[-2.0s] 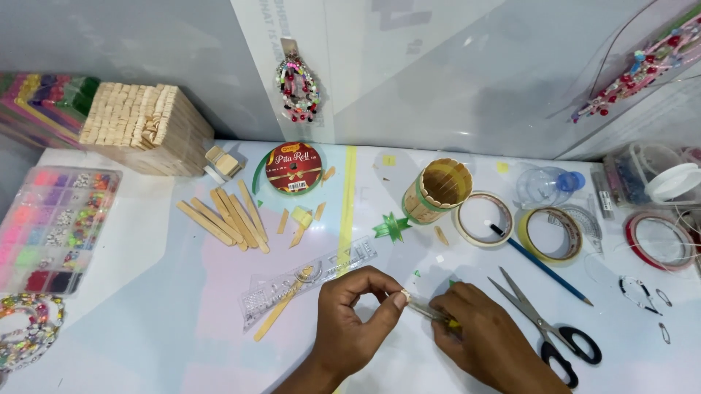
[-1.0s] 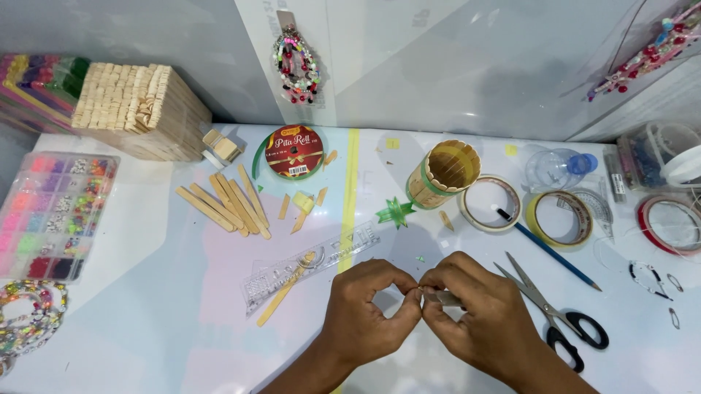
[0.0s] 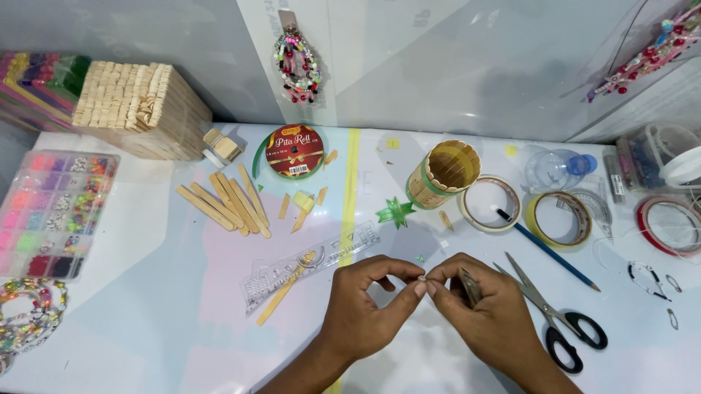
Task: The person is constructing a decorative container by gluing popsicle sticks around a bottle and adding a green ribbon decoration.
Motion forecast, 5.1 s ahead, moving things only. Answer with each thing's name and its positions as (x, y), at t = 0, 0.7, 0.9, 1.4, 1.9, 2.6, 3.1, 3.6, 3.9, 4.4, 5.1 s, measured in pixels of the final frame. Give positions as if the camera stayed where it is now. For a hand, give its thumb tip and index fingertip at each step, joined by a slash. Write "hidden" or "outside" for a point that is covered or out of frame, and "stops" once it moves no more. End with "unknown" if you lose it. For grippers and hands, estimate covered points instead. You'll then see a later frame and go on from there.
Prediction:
yellow utility knife: (471, 288) (461, 285) (451, 280) (428, 268) (450, 295) (420, 268) stops
small wooden stick piece: (423, 279) (407, 272) (401, 261) (408, 260) stops
left hand: (424, 285)/(424, 274) (400, 268)/(406, 277) (397, 259)/(403, 261) (405, 263)/(410, 260) stops
right hand: (427, 284)/(434, 295) (434, 281)/(419, 261) (443, 274)/(420, 250) (433, 278)/(417, 255) (425, 280)/(412, 255) (424, 282)/(411, 254) (419, 283)/(415, 252) stops

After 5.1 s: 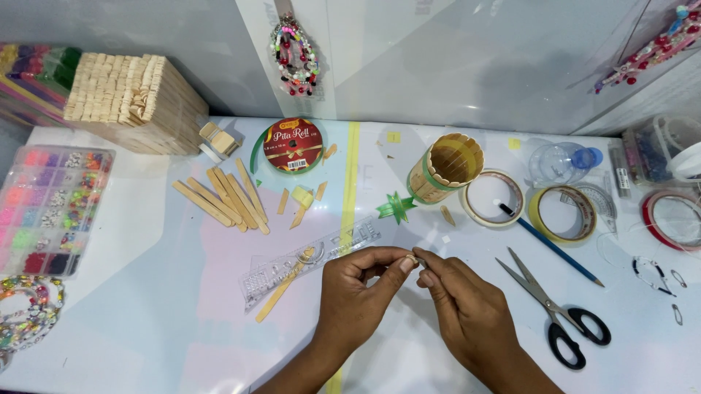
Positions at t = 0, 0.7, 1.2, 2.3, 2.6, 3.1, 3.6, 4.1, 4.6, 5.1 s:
yellow utility knife: (423, 264) (421, 265) hidden hidden hidden (440, 285) (453, 297) (427, 269) stops
right hand: (424, 278)/(418, 247) (422, 279)/(418, 249) (422, 276)/(418, 254) (425, 272)/(428, 265) (427, 272)/(426, 260) (427, 276)/(424, 258) (428, 278)/(420, 259) (427, 276)/(420, 251) stops

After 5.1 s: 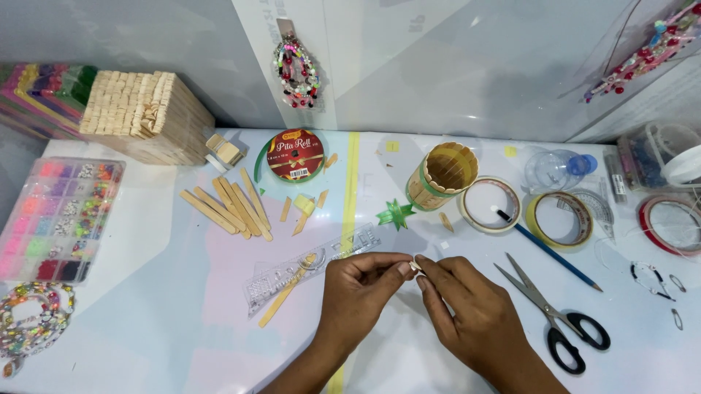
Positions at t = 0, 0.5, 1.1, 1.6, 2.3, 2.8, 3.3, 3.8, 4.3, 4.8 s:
yellow utility knife: (423, 274) hidden hidden (460, 319) (468, 331) (469, 331) (500, 322) (534, 312) stops
small wooden stick piece: (414, 265) (413, 264) (408, 271) (418, 261) (413, 278) (412, 280) (405, 269) (423, 278) (434, 289) (434, 292)
white tape backing scrap: (415, 267) (414, 269) (405, 272) (401, 276) hidden hidden hidden hidden hidden hidden
left hand: (409, 267)/(413, 259) (410, 270)/(408, 258) (398, 275)/(397, 241) (391, 279)/(403, 270) (410, 272)/(414, 273) (410, 273)/(413, 276) (400, 264)/(403, 269) (415, 276)/(420, 276) (427, 285)/(433, 285) (427, 287)/(433, 285)
right hand: (423, 281)/(417, 255) (421, 280)/(417, 256) (416, 285)/(407, 261) (429, 271)/(411, 268) (424, 286)/(415, 304) (423, 288)/(405, 294) (451, 281)/(440, 273) (436, 280)/(419, 276) (431, 287)/(419, 297) (433, 290)/(420, 296)

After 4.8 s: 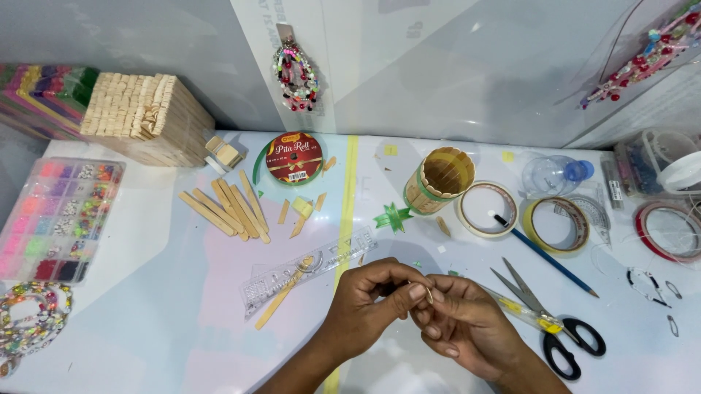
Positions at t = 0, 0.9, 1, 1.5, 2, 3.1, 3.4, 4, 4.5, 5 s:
small wooden stick piece: (429, 294) (452, 257) (465, 253) (477, 245) (469, 245) (432, 263) stops
green ribbon bow: (391, 218) (391, 218) (391, 218) (392, 217) (397, 217) (430, 257) stops
left hand: (423, 289)/(428, 288) (384, 250)/(392, 246) (389, 257)/(390, 243) (383, 227)/(378, 216) (384, 229)/(385, 230) (420, 268)/(427, 260) (420, 268)/(426, 265) stops
right hand: (429, 292)/(416, 299) (464, 258)/(459, 265) (476, 254)/(468, 260) (487, 245)/(480, 254) (480, 246)/(472, 252) (442, 266)/(438, 264) (442, 267)/(436, 265) stops

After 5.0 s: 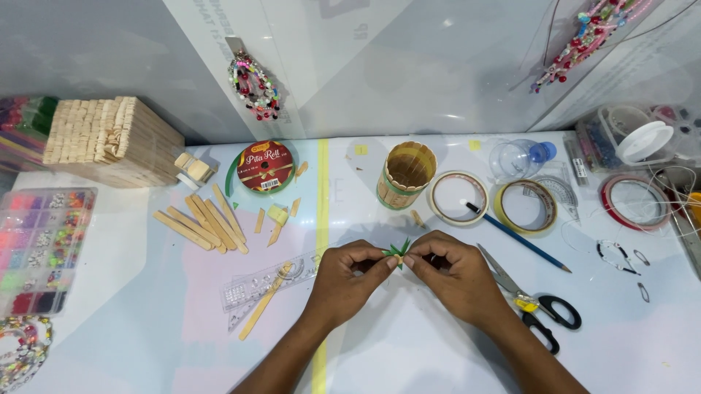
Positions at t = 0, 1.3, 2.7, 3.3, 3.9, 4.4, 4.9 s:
small wooden stick piece: (400, 260) (399, 257) (396, 260) (433, 222) (390, 203) (385, 197) (387, 191)
green ribbon bow: (398, 254) (399, 257) (395, 257) (430, 219) (394, 199) (390, 194) (391, 189)
left hand: (395, 261)/(397, 264) (387, 257)/(393, 259) (394, 261)/(391, 266) (356, 223)/(369, 208) (379, 207)/(378, 177) (376, 196)/(371, 164) (379, 192)/(370, 155)
right hand: (407, 259)/(404, 262) (402, 261)/(399, 261) (408, 255)/(403, 252) (452, 217)/(447, 215) (414, 208)/(412, 201) (408, 206)/(401, 171) (406, 202)/(393, 182)

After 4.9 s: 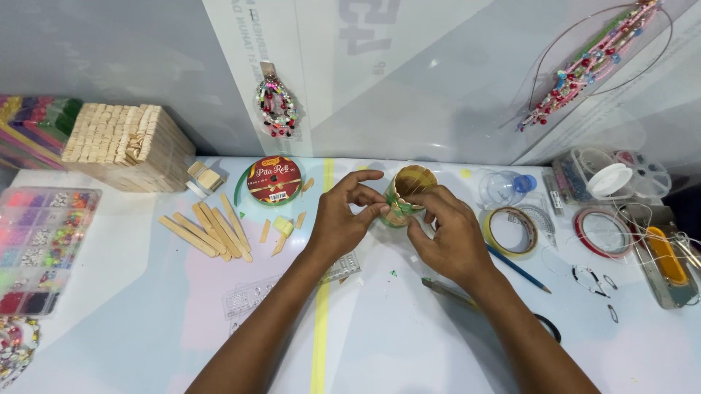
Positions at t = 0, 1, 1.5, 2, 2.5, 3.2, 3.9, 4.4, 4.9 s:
small wooden stick piece: (395, 208) (393, 205) (395, 228) (393, 237) stops
green ribbon bow: (399, 207) (398, 203) (395, 226) stops
popsicle stick container: (410, 195) (407, 194) (394, 227) (389, 237) stops
left hand: (388, 209)/(381, 176) (385, 208)/(382, 175) (386, 229)/(397, 208) (390, 243)/(389, 229) stops
right hand: (413, 219)/(403, 200) (402, 210)/(409, 201) (405, 227)/(404, 221) (400, 234)/(398, 230) (399, 238)/(396, 235) (402, 239)/(396, 230) (401, 234)/(395, 229) stops

